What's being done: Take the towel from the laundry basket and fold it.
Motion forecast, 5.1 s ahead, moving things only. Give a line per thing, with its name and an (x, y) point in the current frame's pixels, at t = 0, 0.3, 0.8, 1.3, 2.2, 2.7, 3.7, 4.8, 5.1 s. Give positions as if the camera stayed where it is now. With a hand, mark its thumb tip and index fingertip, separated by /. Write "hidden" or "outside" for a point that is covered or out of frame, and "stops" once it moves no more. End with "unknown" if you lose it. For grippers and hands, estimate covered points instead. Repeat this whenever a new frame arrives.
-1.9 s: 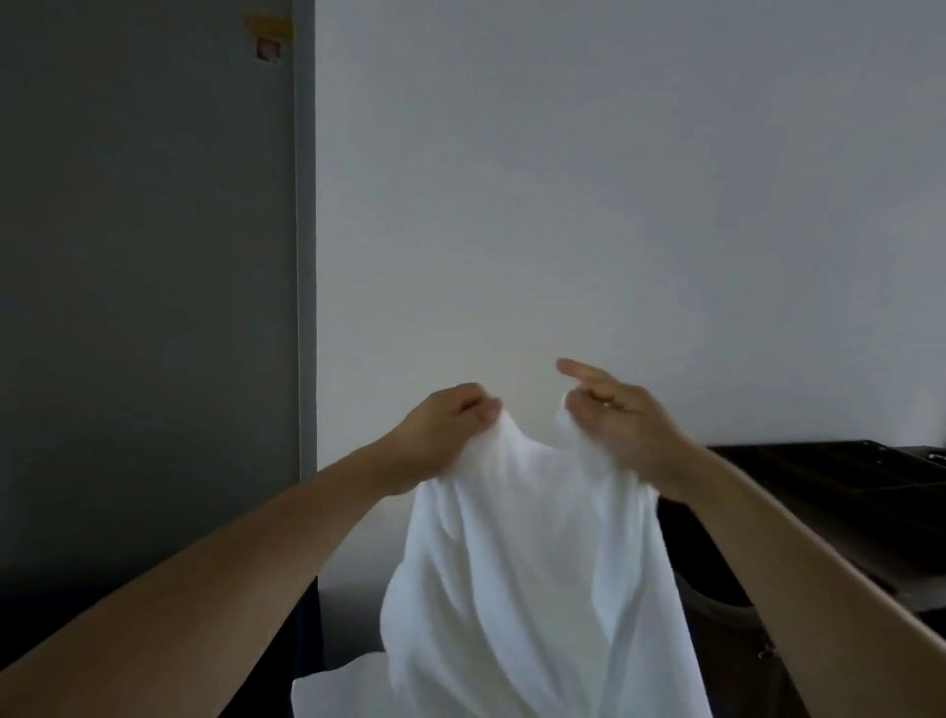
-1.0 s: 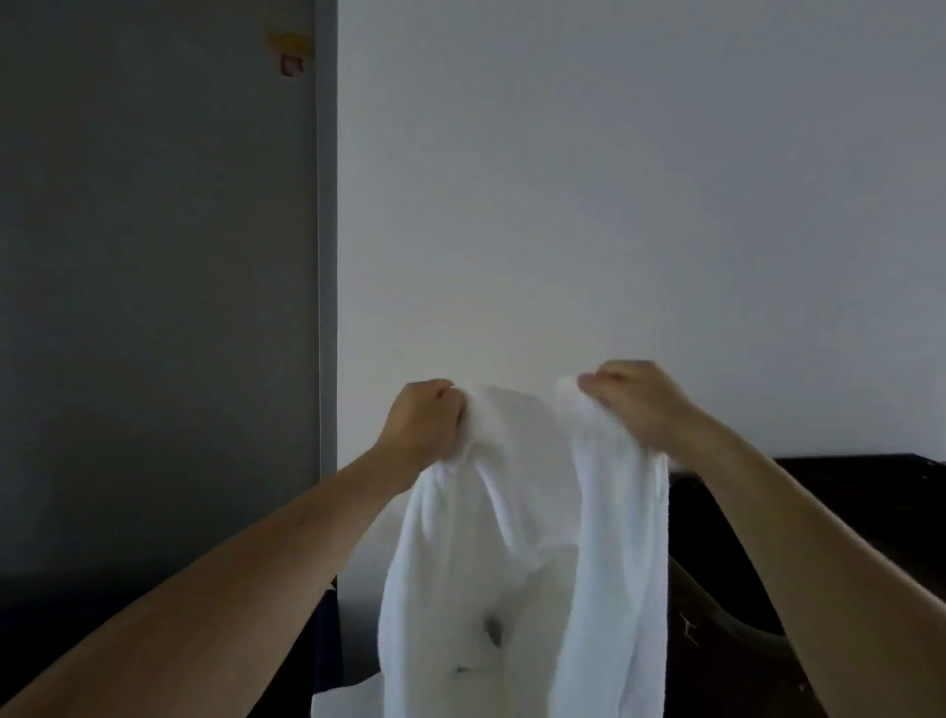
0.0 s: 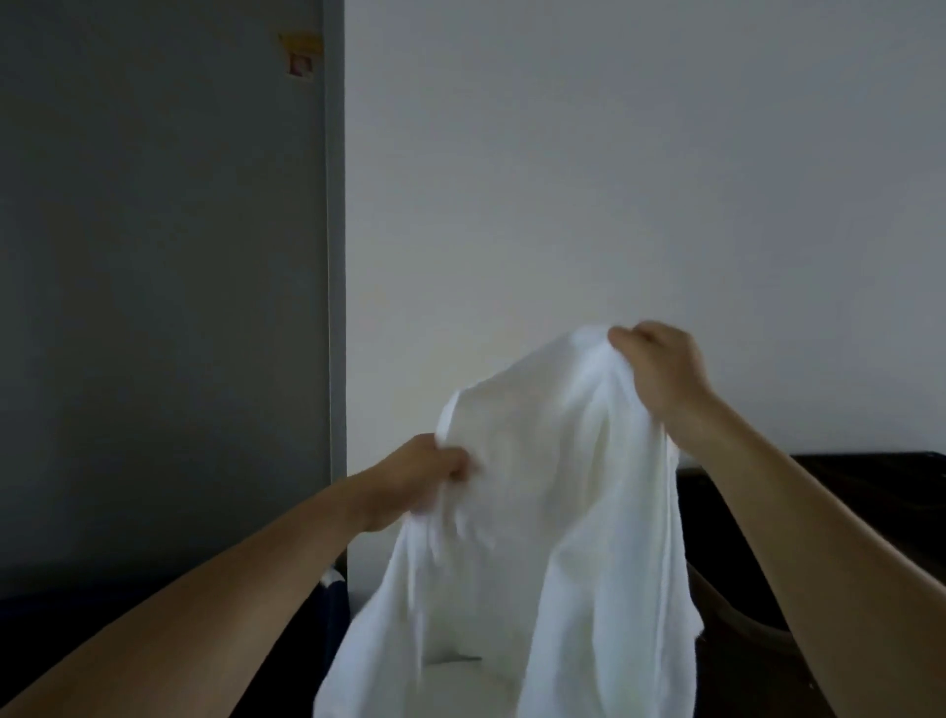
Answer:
white towel: (540, 540) (547, 572) (508, 619) (554, 582) (555, 640) (546, 634) (576, 506) (535, 564) (532, 566)
left hand: (468, 473)/(473, 481) (442, 475)/(435, 498) (525, 475)/(524, 484) (421, 516)/(423, 510) (535, 479)/(540, 501) (529, 461)/(536, 482) (586, 254)/(577, 278) (499, 281)/(500, 290) (469, 283)/(471, 303)
right hand: (609, 334)/(629, 362) (677, 362)/(700, 392) (541, 484)/(560, 512) (671, 397)/(689, 425) (559, 467)/(561, 506) (574, 486)/(561, 458) (624, 402)/(605, 416) (628, 597)/(653, 618) (651, 598)/(660, 610)

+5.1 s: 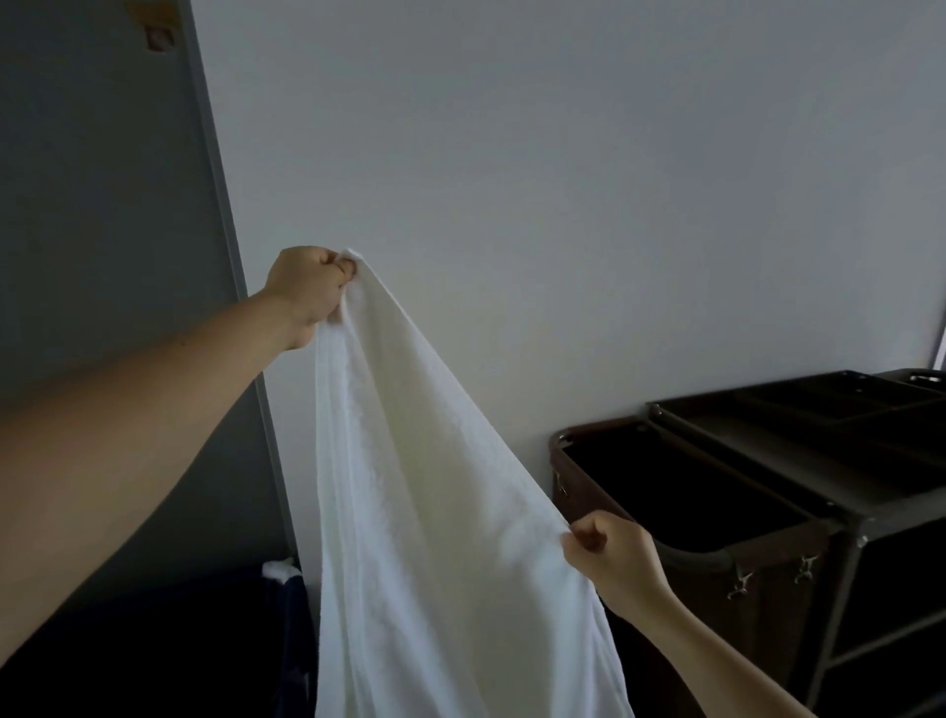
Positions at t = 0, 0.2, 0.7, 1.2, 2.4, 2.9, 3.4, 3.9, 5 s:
white towel: (440, 533) (438, 533) (455, 556) (453, 588) (438, 520) (463, 528) (458, 620) (468, 636) (393, 495)
left hand: (350, 260)/(353, 280) (331, 271)/(337, 283) (353, 361)/(357, 346) (459, 428)/(437, 455) (360, 333)/(350, 367) (334, 406)/(328, 416) (426, 444)/(439, 432) (487, 470)/(478, 496) (348, 284)/(368, 286)
right hand: (564, 544)/(570, 555) (567, 535)/(572, 524) (511, 401)/(512, 408) (457, 419)/(458, 417) (595, 430)/(608, 460) (670, 403)/(661, 397) (542, 475)/(543, 467) (498, 463)/(487, 457) (463, 461)/(455, 403)

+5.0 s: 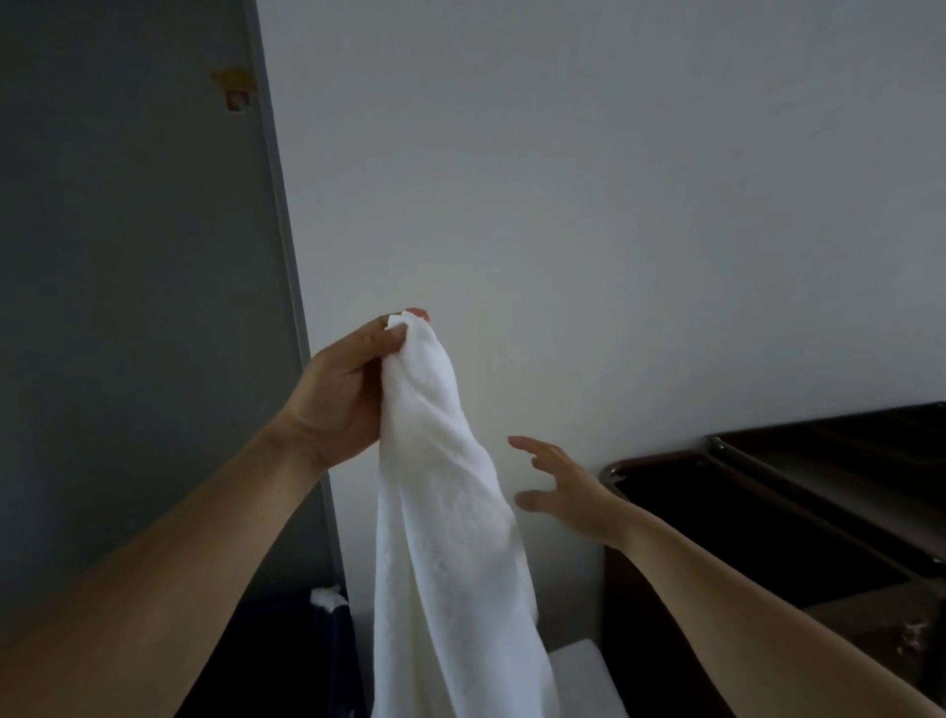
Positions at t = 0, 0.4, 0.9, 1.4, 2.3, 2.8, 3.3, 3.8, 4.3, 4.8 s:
white towel: (451, 540) (450, 541) (449, 553) (449, 596) (478, 336) (495, 410) (467, 403) (485, 431) (486, 413) (510, 501)
left hand: (408, 327)/(427, 327) (386, 323)/(405, 321) (354, 355)/(364, 350) (380, 381)/(392, 376) (255, 179)/(266, 175) (298, 229)/(302, 217) (298, 238)/(306, 229) (338, 263)/(345, 265) (343, 223)/(339, 219) (300, 350)/(307, 336)
right hand: (515, 500)/(507, 438) (522, 549)/(514, 528) (570, 586)/(569, 570) (548, 637)/(566, 629) (599, 67)/(613, 47) (628, 135)/(651, 137) (639, 155)/(648, 161) (601, 232)/(614, 245) (599, 214)/(611, 227) (668, 311)/(677, 331)

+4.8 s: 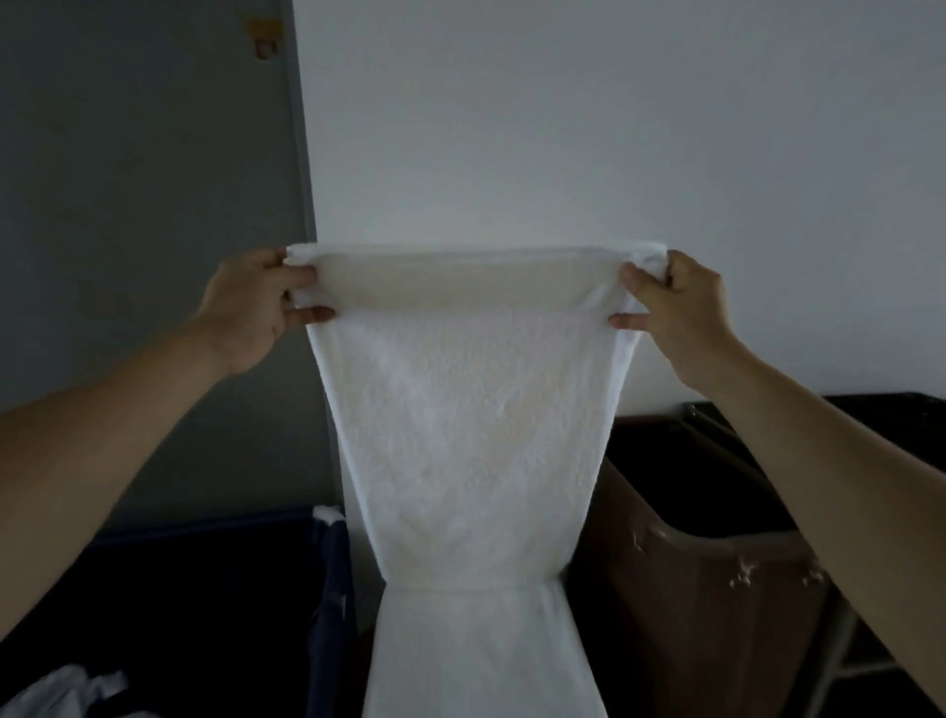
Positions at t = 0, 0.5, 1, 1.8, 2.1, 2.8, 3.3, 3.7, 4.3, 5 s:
white towel: (476, 415) (484, 682) outside outside outside (494, 709) (494, 693) (493, 699) (491, 554) (488, 694)
left hand: (315, 279)/(321, 268) (252, 694)/(276, 673) (352, 600)/(358, 601) (405, 548)/(406, 557) (404, 603)/(388, 600) outside outside outside (395, 576)/(398, 554) (369, 702)/(356, 717)
right hand: (621, 270)/(630, 289) (675, 667)/(664, 646) (585, 584)/(589, 589) (561, 551)/(563, 557) (559, 590)/(573, 588) (591, 706)/outside (586, 716)/outside (571, 705)/outside (579, 555)/(590, 547) (591, 688)/(606, 701)

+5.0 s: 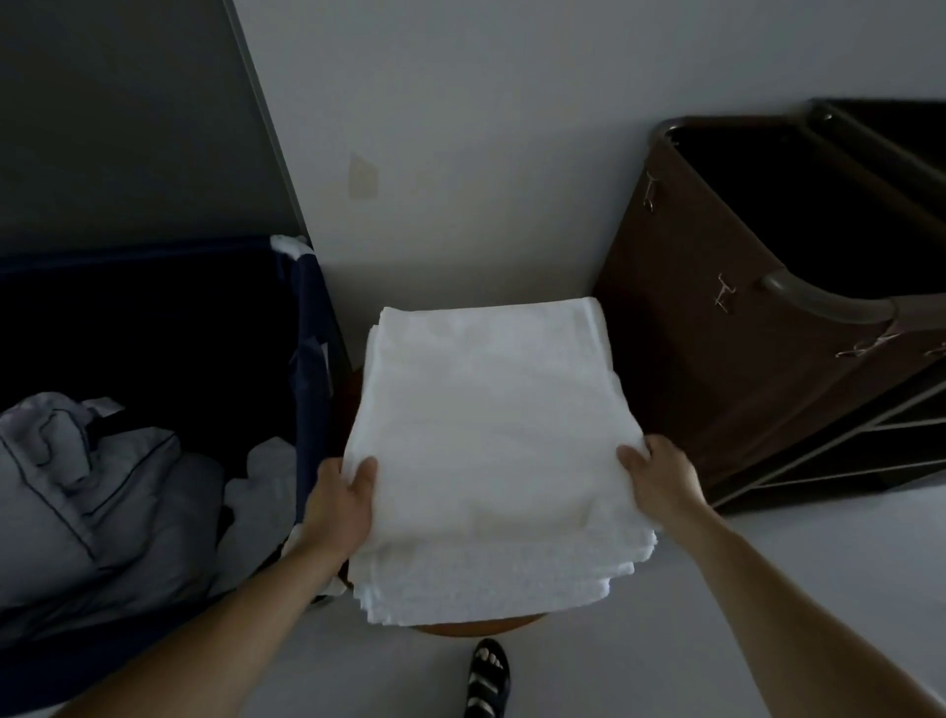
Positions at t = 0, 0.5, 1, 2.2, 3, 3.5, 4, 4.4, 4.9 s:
white towel: (260, 503) (260, 503) (260, 503) (260, 503) (285, 520) (184, 445) outside outside (465, 290)
left hand: (367, 456)/(354, 464) (368, 494)/(339, 461) (463, 494)/(438, 438) (144, 464)/(135, 433) (236, 518)/(232, 495) (170, 463)/(150, 399) outside outside (419, 85)/(423, 143)
right hand: (622, 445)/(633, 454) (574, 445)/(609, 397) (522, 500)/(535, 441) (177, 478)/(210, 430) (290, 535)/(297, 525) (200, 426)/(212, 422) outside outside (554, 34)/(511, 87)

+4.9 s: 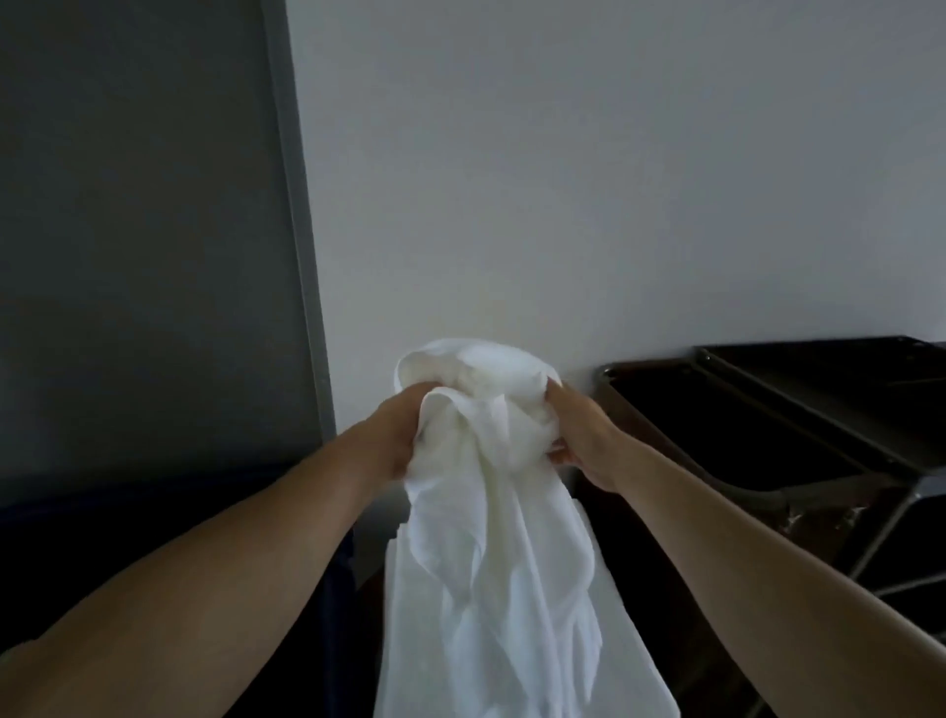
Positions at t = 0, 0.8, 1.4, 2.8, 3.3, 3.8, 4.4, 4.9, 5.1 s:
white towel: (495, 511) (508, 629) (508, 636) (517, 581) (506, 562) (494, 556) (492, 541) (486, 503) (516, 403)
left hand: (464, 396)/(462, 420) (475, 645)/(501, 577) (491, 513)/(476, 545) (559, 509)/(561, 524) (509, 451)/(493, 449) (521, 424)/(525, 447) (530, 418)/(547, 433) (499, 419)/(505, 432) (476, 328)/(462, 327)
right hand: (536, 377)/(515, 397) (567, 599)/(563, 585) (551, 571)/(550, 571) (560, 445)/(563, 476) (564, 433)/(560, 450) (549, 433)/(555, 434) (549, 403)/(549, 399) (555, 347)/(557, 357) (610, 188)/(609, 208)

